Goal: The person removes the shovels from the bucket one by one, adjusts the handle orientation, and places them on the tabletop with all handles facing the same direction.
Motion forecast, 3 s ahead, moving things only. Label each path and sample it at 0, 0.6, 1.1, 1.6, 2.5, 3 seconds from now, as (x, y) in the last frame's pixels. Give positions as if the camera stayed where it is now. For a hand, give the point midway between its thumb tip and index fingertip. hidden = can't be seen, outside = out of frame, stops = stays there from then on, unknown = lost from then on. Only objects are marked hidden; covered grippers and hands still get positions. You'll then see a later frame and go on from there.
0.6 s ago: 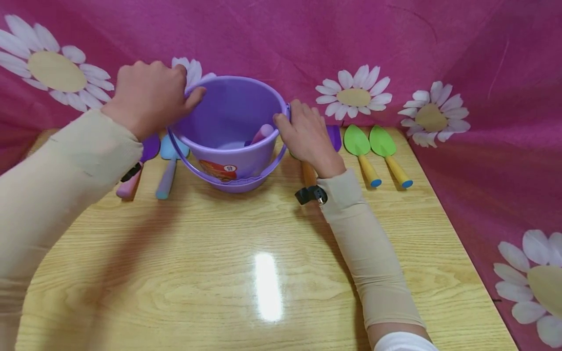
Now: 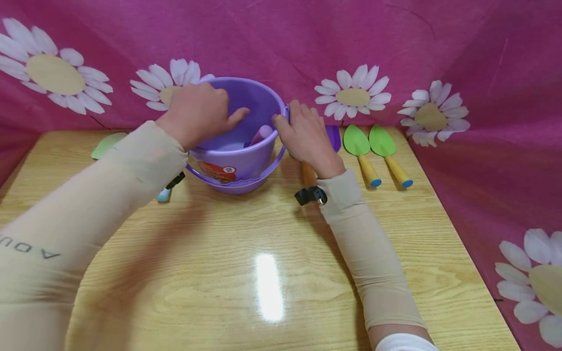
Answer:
purple square shovel with pink handle: (257, 138) (257, 138) (252, 142) (213, 147) (220, 133) (223, 126)
left hand: (236, 118) (255, 129) (254, 135) (229, 148) unknown

